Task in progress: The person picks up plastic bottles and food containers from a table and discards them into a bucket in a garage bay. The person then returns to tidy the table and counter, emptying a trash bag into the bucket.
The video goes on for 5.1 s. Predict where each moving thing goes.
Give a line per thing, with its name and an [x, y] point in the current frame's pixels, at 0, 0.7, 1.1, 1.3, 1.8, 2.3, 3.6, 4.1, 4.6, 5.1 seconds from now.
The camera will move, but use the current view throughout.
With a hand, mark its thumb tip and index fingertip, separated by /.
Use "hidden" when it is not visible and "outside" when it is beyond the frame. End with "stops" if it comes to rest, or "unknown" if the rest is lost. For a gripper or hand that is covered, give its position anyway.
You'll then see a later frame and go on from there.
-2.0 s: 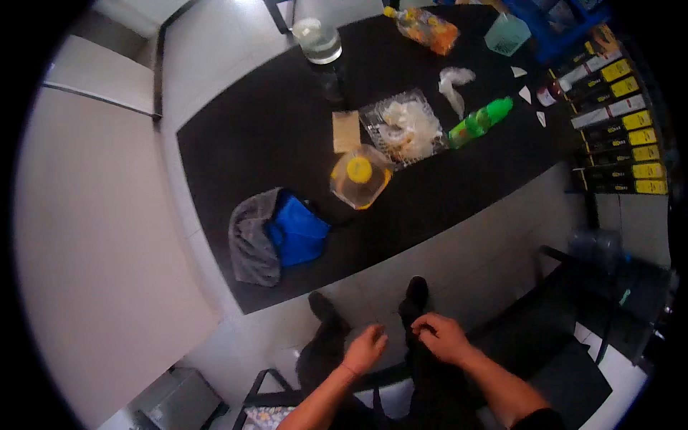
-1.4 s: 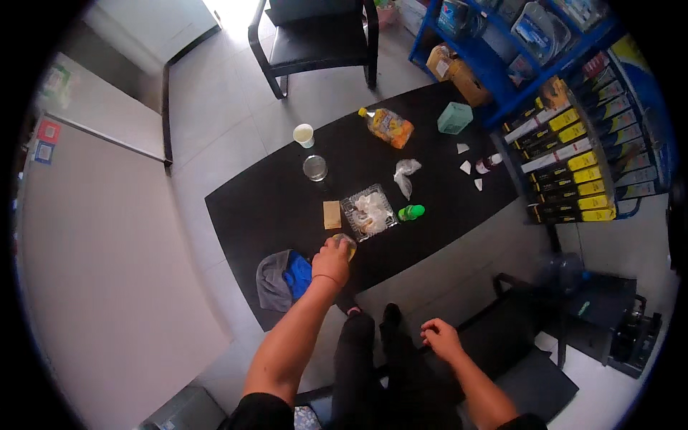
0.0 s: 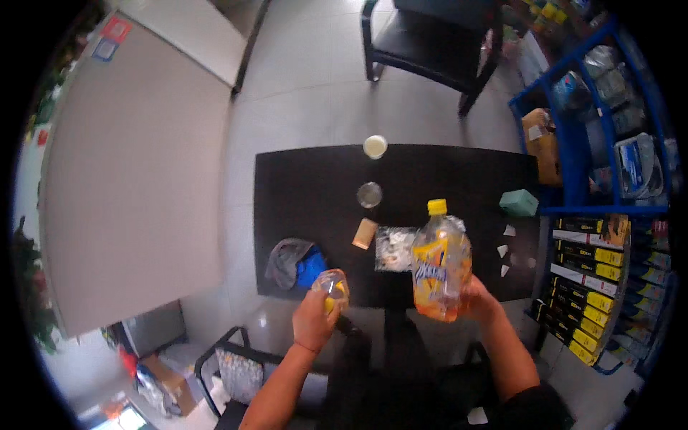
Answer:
clear plastic bottle with yellow cap: [331, 290] [232, 372] [168, 361] [153, 306] [130, 189] [180, 55] outside outside outside outside
clear plastic bottle with yellow cap: [441, 266] [183, 359] [129, 348] [110, 274] [106, 133] outside outside outside hidden hidden
left hand: [340, 302]/[331, 293] [174, 367]/[168, 351] [117, 348]/[114, 330] [99, 280]/[102, 268] [90, 137]/[97, 126] outside outside outside unknown
right hand: [461, 293]/[433, 267] [223, 369]/[192, 338] [156, 365]/[148, 323] [115, 274]/[136, 242] [132, 102]/[139, 122] outside unknown

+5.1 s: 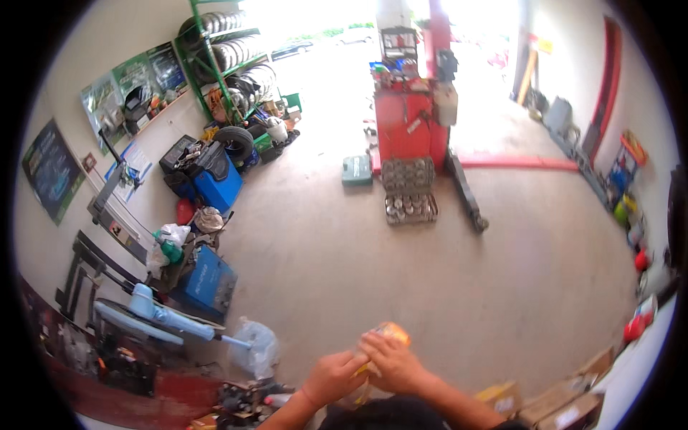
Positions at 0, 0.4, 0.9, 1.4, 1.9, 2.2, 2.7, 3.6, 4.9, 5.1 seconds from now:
clear plastic bottle with yellow cap: [350, 396] [334, 248] [325, 156] [302, 130] [299, 109] [287, 104] [296, 88] [299, 74] stops
clear plastic bottle with yellow cap: [387, 339] [362, 213] [341, 147] [316, 114] [304, 103] [305, 94] [303, 86] [306, 73] stops
left hand: [364, 371]/[365, 361] [354, 223]/[354, 214] [335, 137]/[337, 129] [299, 121]/[298, 117] [300, 101]/[302, 97] [286, 96]/[285, 94] [294, 85]/[294, 84] [303, 72]/[304, 70] [295, 91]/[294, 93] [295, 94]/[295, 94]
right hand: [369, 369]/[361, 348] [355, 232]/[352, 213] [337, 144]/[339, 136] [313, 112]/[314, 108] [305, 99]/[306, 95] [303, 91]/[305, 89] [304, 85]/[308, 84] [305, 73]/[304, 72] stops

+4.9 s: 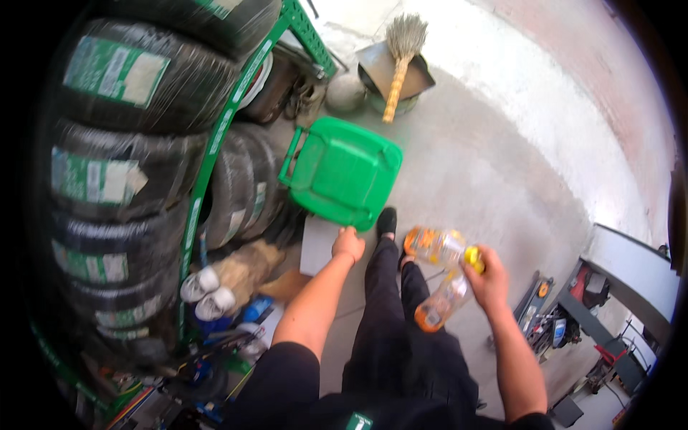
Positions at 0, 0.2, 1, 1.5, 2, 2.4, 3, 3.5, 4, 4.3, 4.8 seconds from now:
clear plastic bottle with yellow cap: [436, 246] [421, 241] [332, 147] hidden hidden hidden hidden hidden hidden hidden hidden
clear plastic bottle with yellow cap: [443, 300] [429, 293] [341, 170] hidden hidden hidden hidden hidden hidden hidden hidden
green trash bin lid: [343, 172] [342, 170] [289, 165] [338, 167] [369, 182] hidden hidden hidden hidden hidden hidden
left hand: [359, 240]/[353, 233] [361, 232]/[359, 229] [262, 204]/[266, 205] [346, 230]/[346, 225] [365, 241]/[365, 234] [412, 353]/[415, 345] outside outside outside outside outside
right hand: [462, 265]/[475, 250] [449, 260]/[462, 247] [393, 193]/[411, 179] [481, 324]/[480, 323] [424, 375]/[424, 370] [341, 410]/[343, 408] [313, 412]/[314, 410] outside outside outside outside

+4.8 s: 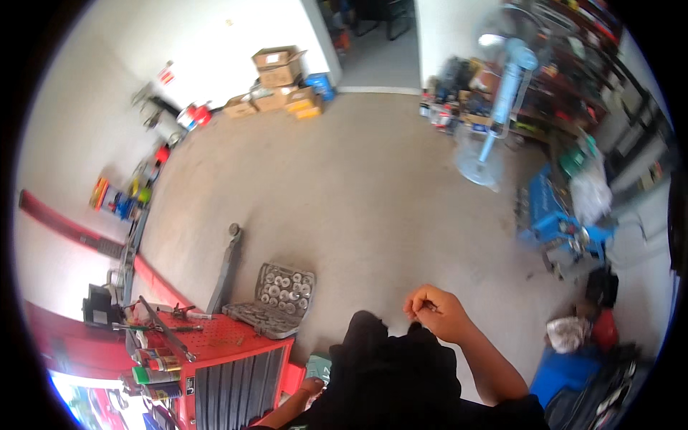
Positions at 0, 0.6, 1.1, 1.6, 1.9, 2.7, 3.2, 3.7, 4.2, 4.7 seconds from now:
left hand: [323, 385]/[325, 390] [320, 179]/[322, 184] [332, 144]/[332, 149] [341, 91]/[341, 94] [339, 53]/[339, 56] [362, 33]/[361, 34] [386, 5]/[385, 7] [394, 11]/[394, 11] outside outside
right hand: [416, 310]/[415, 311] [474, 217]/[475, 217] [425, 119]/[423, 121] [422, 78]/[422, 79] [404, 68]/[404, 70] [418, 26]/[416, 27] [421, 22]/[420, 24] [445, 0]/[445, 1] [439, 3]/[439, 3] outside

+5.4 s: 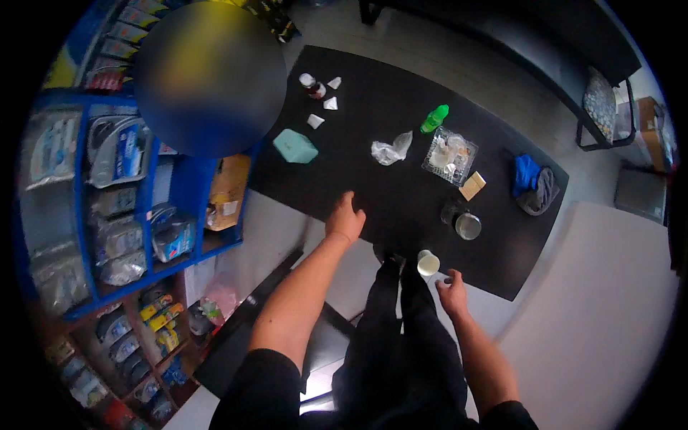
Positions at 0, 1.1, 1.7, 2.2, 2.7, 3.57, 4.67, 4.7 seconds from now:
square glass ashtray with rubbish: [449, 156] [449, 156] [449, 156] [412, 177] [378, 257] outside outside outside
crumpled clear plastic bag: [390, 149] [440, 149] [437, 154] [404, 175] [366, 263] outside outside outside
small tan cigarette pack: [472, 186] [472, 185] [464, 198] [473, 182] [473, 182] hidden hidden hidden
left hand: [361, 212]/[349, 194] [430, 158]/[418, 137] [426, 159]/[418, 151] [401, 188]/[399, 177] [364, 278]/[358, 257] outside outside outside
right hand: [438, 283]/[451, 271] [483, 182]/[483, 177] [465, 172]/[469, 169] [452, 181]/[452, 176] [482, 284]/[480, 280] outside outside outside

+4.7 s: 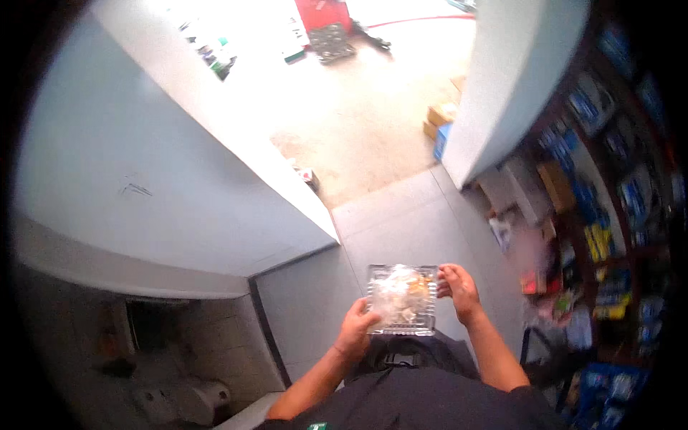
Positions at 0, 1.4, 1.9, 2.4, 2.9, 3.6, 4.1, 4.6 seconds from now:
square glass ashtray with rubbish: [402, 300] [302, 55] [269, 34] [252, 29] [244, 22] [245, 8] [246, 2] [242, 0]
crumpled clear plastic bag: [391, 296] [297, 56] [265, 36] [249, 31] [242, 23] [243, 9] [245, 3] [241, 1]
left hand: [376, 314]/[377, 299] [290, 59]/[293, 61] [260, 38]/[264, 39] [244, 34]/[247, 33] [237, 25]/[240, 25] [238, 12]/[241, 12] [231, 37]/[231, 38] [236, 29]/[236, 30]
right hand: [442, 271]/[437, 266] [312, 44]/[314, 46] [276, 27]/[277, 28] [257, 23]/[258, 24] [248, 16]/[249, 18] [249, 4]/[249, 5] outside outside

